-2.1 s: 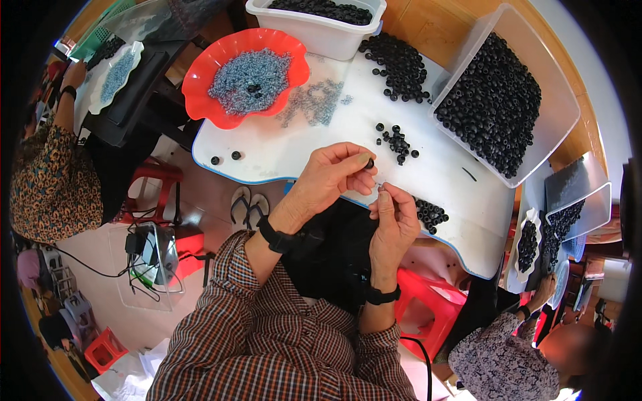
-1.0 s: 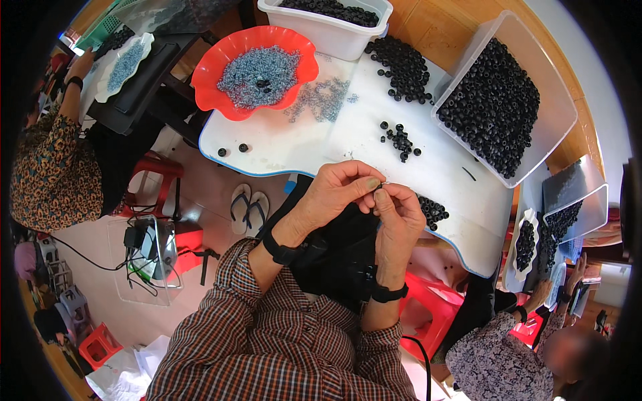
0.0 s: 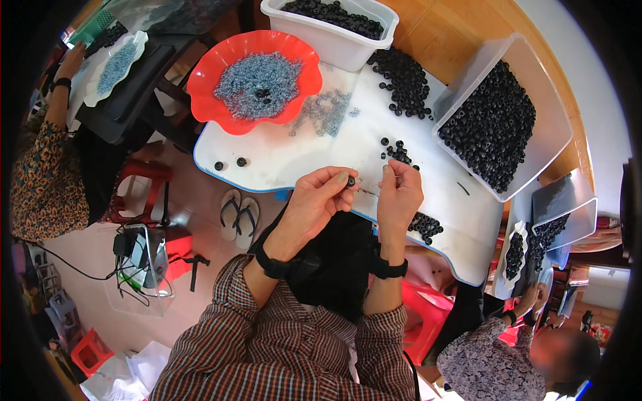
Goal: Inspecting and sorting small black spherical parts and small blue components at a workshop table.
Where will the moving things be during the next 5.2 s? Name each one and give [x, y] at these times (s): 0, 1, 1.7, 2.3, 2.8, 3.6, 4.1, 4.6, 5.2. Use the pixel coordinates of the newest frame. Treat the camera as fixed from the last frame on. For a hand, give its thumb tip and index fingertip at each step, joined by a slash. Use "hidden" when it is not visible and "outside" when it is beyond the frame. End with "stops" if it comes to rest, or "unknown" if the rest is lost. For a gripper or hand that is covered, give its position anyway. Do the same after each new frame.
black round bead: [364, 191] [354, 182] [361, 190] stops
tiny black plug: hidden [381, 158] [372, 182] [373, 181] [376, 183] [370, 190] [370, 192] [367, 195] hidden
right hand: [387, 168]/[390, 164] [382, 164]/[388, 161] [372, 188]/[377, 183] [374, 186]/[378, 176] [375, 188]/[378, 180] [367, 197]/[373, 188] [367, 198]/[375, 190] [368, 199]/[374, 192] [362, 206]/[364, 198]

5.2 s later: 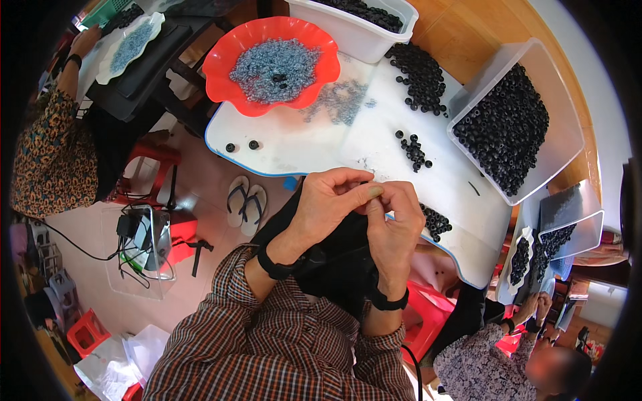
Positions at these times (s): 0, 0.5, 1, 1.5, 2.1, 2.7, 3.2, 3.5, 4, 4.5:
black round bead: [415, 166] [415, 166] [415, 166] [415, 166] [415, 166] [416, 168] [396, 174] hidden hidden hidden
tiny black plug: hidden hidden hidden hidden hidden hidden hidden hidden [393, 184] [410, 171]
left hand: [371, 186]/[373, 177] [358, 174]/[375, 171] [361, 176]/[379, 175] [364, 169]/[385, 174] [387, 3]/[392, 14] [380, 144]/[383, 146] [388, 176]/[398, 165] [381, 181]/[392, 174] [385, 160]/[383, 156] [379, 164]/[378, 157]
right hand: [374, 197]/[376, 189] [386, 196]/[389, 188] [372, 192]/[382, 171] [349, 198]/[387, 166] [382, 191]/[389, 182] [414, 173]/[420, 174] [400, 182]/[399, 182] [389, 188]/[383, 190] [390, 188]/[389, 187] [410, 177]/[412, 175]

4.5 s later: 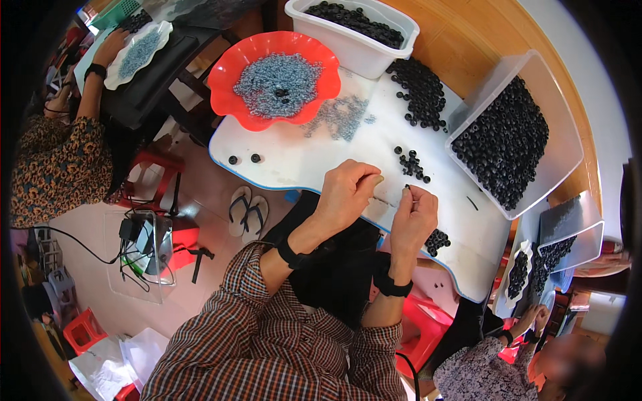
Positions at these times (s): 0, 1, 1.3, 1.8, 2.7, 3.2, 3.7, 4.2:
left hand: [377, 180]/[377, 173] [336, 154]/[342, 139] [335, 153]/[343, 140] [326, 149]/[332, 140] [335, 157]/[339, 150] [332, 155]/[334, 148] [327, 157]/[329, 149] [328, 154]/[327, 148]
right hand: [408, 192]/[410, 191] [408, 191]/[411, 187] [408, 191]/[411, 186] [409, 194]/[415, 186] [481, 355]/[539, 295] [523, 263]/[577, 257] [533, 343]/[542, 398] [509, 321]/[459, 357]

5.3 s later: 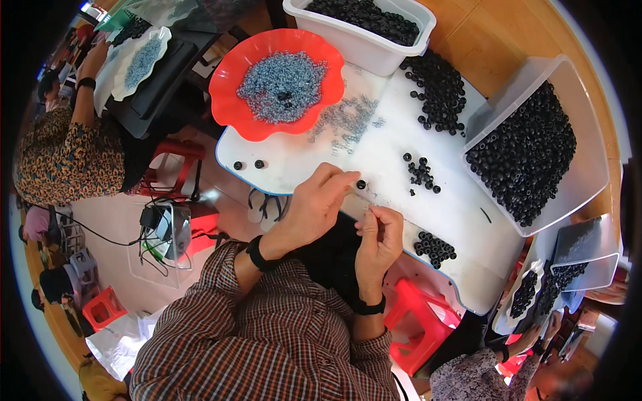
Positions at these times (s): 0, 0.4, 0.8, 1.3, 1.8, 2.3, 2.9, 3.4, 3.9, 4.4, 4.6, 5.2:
black round bead: [361, 184] [364, 187] [363, 192] [370, 205] [371, 213] [372, 217] [365, 217] [364, 212] [369, 212] [375, 214] stops
tiny black plug: [412, 191] [412, 191] [412, 191] [412, 191] [412, 191] [412, 191] [412, 191] [412, 191] [396, 205] [387, 209] [387, 211] [378, 217]
tiny translucent blue ring: hidden hidden [373, 208] [386, 221] [379, 223] hidden hidden hidden hidden hidden hidden hidden
left hand: [346, 189]/[352, 181] [353, 192]/[363, 177] [358, 198]/[362, 186] [357, 198]/[376, 194] [360, 208]/[374, 202] [363, 213]/[374, 207] [358, 212]/[369, 211] [355, 205]/[370, 204] [361, 206]/[376, 202] stops
right hand: [367, 215]/[370, 210] [367, 215]/[372, 210] [373, 218]/[376, 212] [385, 229]/[390, 222] [380, 230]/[385, 224] [374, 229]/[380, 223] [369, 225]/[373, 222] [408, 204]/[414, 198] [398, 211]/[402, 205] [387, 216]/[392, 206] [387, 216]/[391, 208] [380, 222]/[385, 215]

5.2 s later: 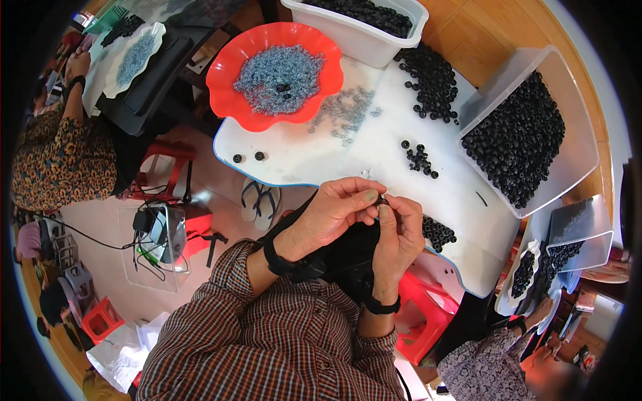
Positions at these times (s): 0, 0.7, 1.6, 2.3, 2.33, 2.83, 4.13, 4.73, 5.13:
black round bead: [379, 199] [379, 202] hidden [365, 194] [365, 194] [372, 196] hidden hidden hidden
left hand: [367, 190]/[382, 189] [370, 196]/[383, 191] [368, 204]/[376, 196] [354, 188]/[373, 183] [355, 189]/[373, 184] [364, 195]/[380, 189] [390, 24]/[397, 38] [339, 119]/[347, 122] [343, 149]/[343, 137]
right hand: [384, 207]/[389, 200] [384, 210]/[390, 203] [373, 211]/[377, 203] [363, 211]/[374, 186] [360, 210]/[374, 184] [343, 201]/[370, 177] [387, 193]/[392, 188] stops

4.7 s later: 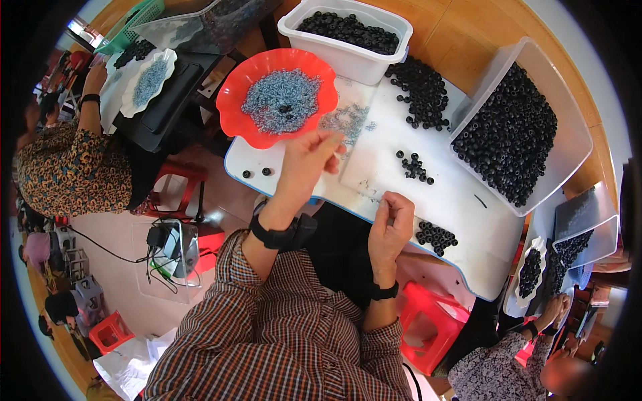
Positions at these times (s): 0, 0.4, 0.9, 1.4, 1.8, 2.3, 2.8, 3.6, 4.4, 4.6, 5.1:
black round bead: [400, 154] [400, 154] [400, 154] [400, 154] [400, 154] [400, 154] [400, 154] [398, 155] [393, 179] [389, 188] [390, 200]
tiny translucent blue ring: hidden hidden hidden hidden hidden [380, 199] [387, 205] hidden [394, 205] [401, 207] [395, 206]
left hand: [335, 136]/[343, 137] [342, 163]/[342, 152] [339, 163]/[343, 152] [339, 165]/[342, 157] [347, 173]/[350, 168] [374, 202]/[380, 202] [381, 202]/[386, 209] [394, 160]/[398, 150] [390, 176]/[396, 172] [382, 183]/[395, 181] [384, 195]/[396, 194]
right hand: [386, 203]/[389, 198] [385, 204]/[388, 198] [385, 204]/[388, 197] [385, 204]/[387, 197] [383, 205]/[387, 197] [380, 208]/[384, 196] [388, 211]/[393, 208] [396, 207]/[401, 205] stops

